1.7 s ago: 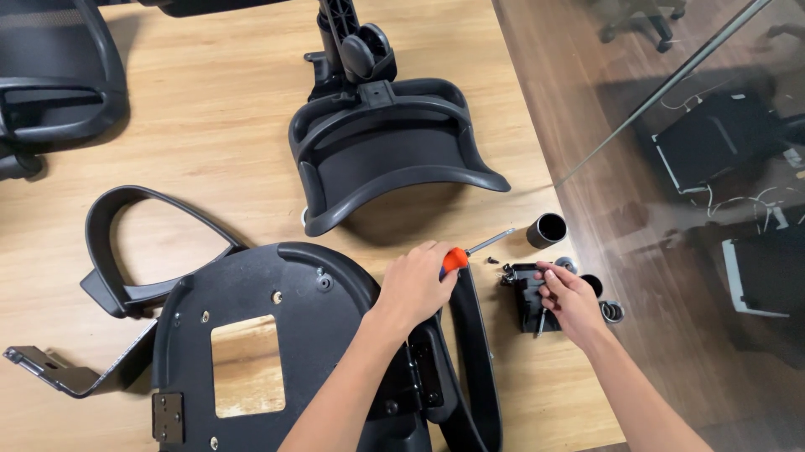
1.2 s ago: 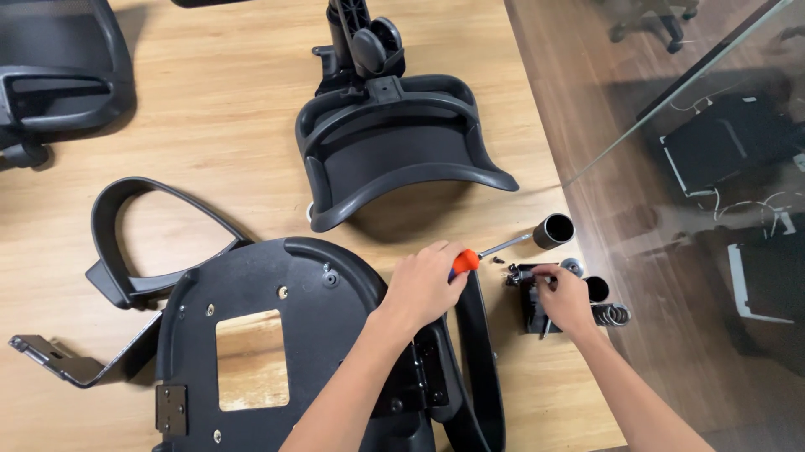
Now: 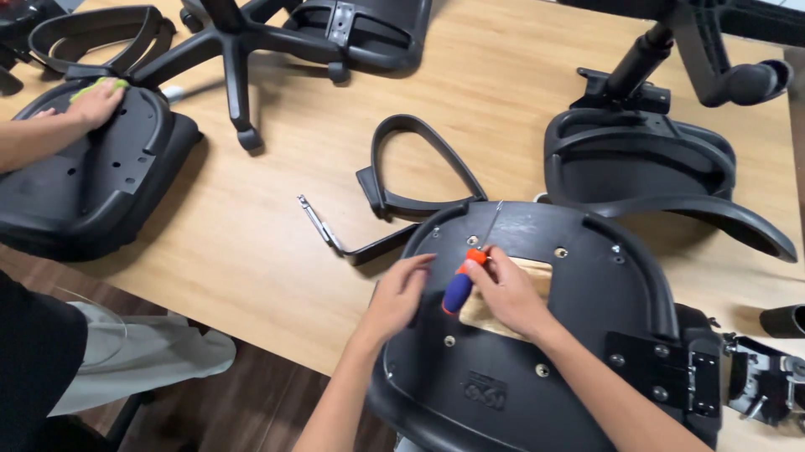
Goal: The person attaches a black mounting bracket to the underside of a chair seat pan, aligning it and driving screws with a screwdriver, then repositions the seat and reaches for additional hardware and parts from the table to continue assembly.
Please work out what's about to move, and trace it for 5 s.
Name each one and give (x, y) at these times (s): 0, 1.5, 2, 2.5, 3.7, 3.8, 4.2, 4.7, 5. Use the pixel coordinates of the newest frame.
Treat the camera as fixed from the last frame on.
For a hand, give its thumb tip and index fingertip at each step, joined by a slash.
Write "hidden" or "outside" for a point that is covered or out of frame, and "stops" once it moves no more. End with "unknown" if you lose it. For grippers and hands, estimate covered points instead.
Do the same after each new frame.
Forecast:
orange and blue screwdriver: (475, 260) (508, 252) (489, 260) (486, 265) (479, 283) (481, 283) (485, 284) (627, 255) (753, 305)
black chair seat pan with brackets: (516, 326) (565, 322) (536, 330) (530, 333) (504, 327) (504, 328) (505, 328) stops
left hand: (426, 275)/(432, 257) (374, 246)/(390, 265) (353, 246)/(379, 268) (368, 257)/(381, 270) (353, 271)/(379, 283) (357, 271)/(380, 286) (373, 282)/(376, 289) (402, 257)/(399, 249) (555, 256)/(562, 247)
right hand: (470, 264)/(468, 260) (545, 241)/(545, 223) (516, 252)/(520, 234) (509, 257)/(513, 239) (499, 281)/(503, 264) (500, 280)/(503, 263) (507, 282)/(509, 266) (651, 293)/(667, 285) (757, 334)/(777, 346)

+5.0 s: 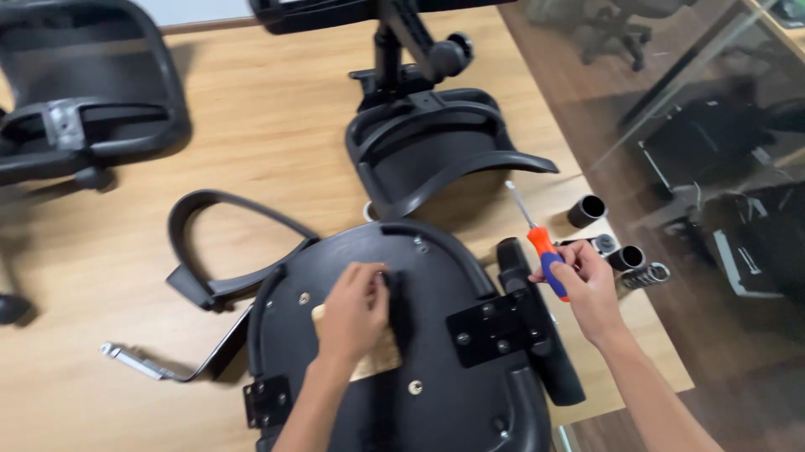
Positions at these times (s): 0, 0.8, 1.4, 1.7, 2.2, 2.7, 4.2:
orange and blue screwdriver: (540, 240) (577, 302) stops
small dark screw: hidden hidden hidden (602, 280) (564, 244) (534, 243) (327, 304)
small dark screw: hidden hidden hidden hidden hidden (561, 244) (476, 187)
left hand: (379, 281)/(381, 270) (572, 270)/(568, 266) (575, 267)/(570, 265) (572, 266)/(568, 264) (573, 251)/(570, 234) (532, 246)/(534, 233) (334, 310)/(331, 293)
right hand: (551, 262)/(566, 264) (582, 316)/(594, 312) (589, 290)/(593, 283) (601, 279)/(604, 277) (566, 249)/(561, 246) (557, 244)/(560, 231) (475, 193)/(468, 181)

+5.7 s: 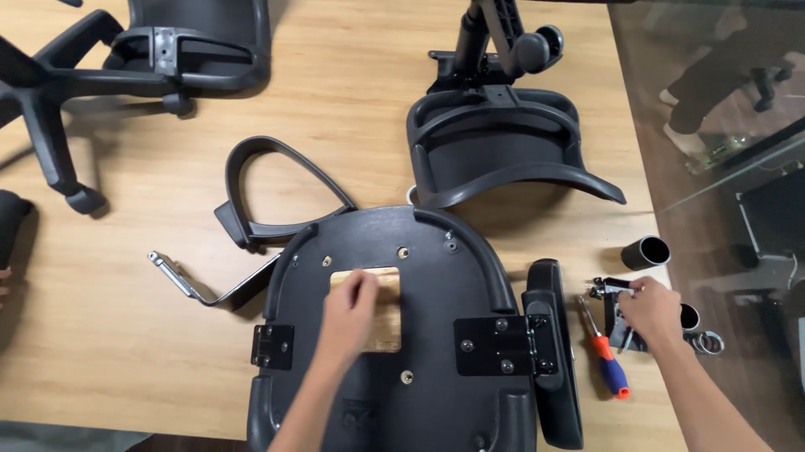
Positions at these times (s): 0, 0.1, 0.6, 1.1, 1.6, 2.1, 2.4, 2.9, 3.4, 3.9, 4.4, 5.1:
black chair seat pan with brackets: (380, 342) (380, 342) (382, 323) (371, 320) (350, 279) (380, 270) (407, 261) (432, 285) (468, 311) (447, 349) (447, 346) (434, 340)
left hand: (373, 279)/(378, 288) (334, 283)/(335, 297) (265, 388)/(261, 423) (225, 384)/(257, 397) (155, 232)/(185, 239) (230, 69)/(247, 85) (294, 156)/(285, 169) (323, 199)/(313, 194) (367, 201)/(374, 176) (391, 234)/(389, 215) (409, 244)/(403, 222) (447, 221)/(463, 216)
right hand: (624, 293)/(631, 288) (606, 269)/(614, 264) (400, 223)/(416, 208) (414, 210)/(431, 220) (507, 240)/(506, 241) (569, 258)/(536, 266) (572, 282)/(542, 271) (572, 365)/(571, 334) (676, 314)/(644, 326) (582, 366)/(571, 387) (562, 361)/(550, 377) (560, 314)/(562, 313)

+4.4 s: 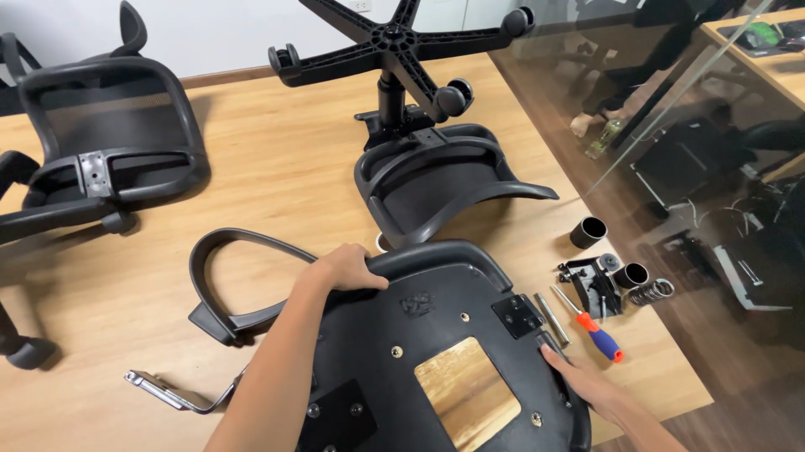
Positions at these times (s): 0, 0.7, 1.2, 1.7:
left hand: (382, 286)/(369, 269) (409, 255)/(422, 247) (517, 300)/(527, 272) (543, 293)/(541, 270)
right hand: (545, 350)/(540, 370) (529, 308)/(530, 307) (525, 301)/(517, 294) (546, 287)/(542, 287)

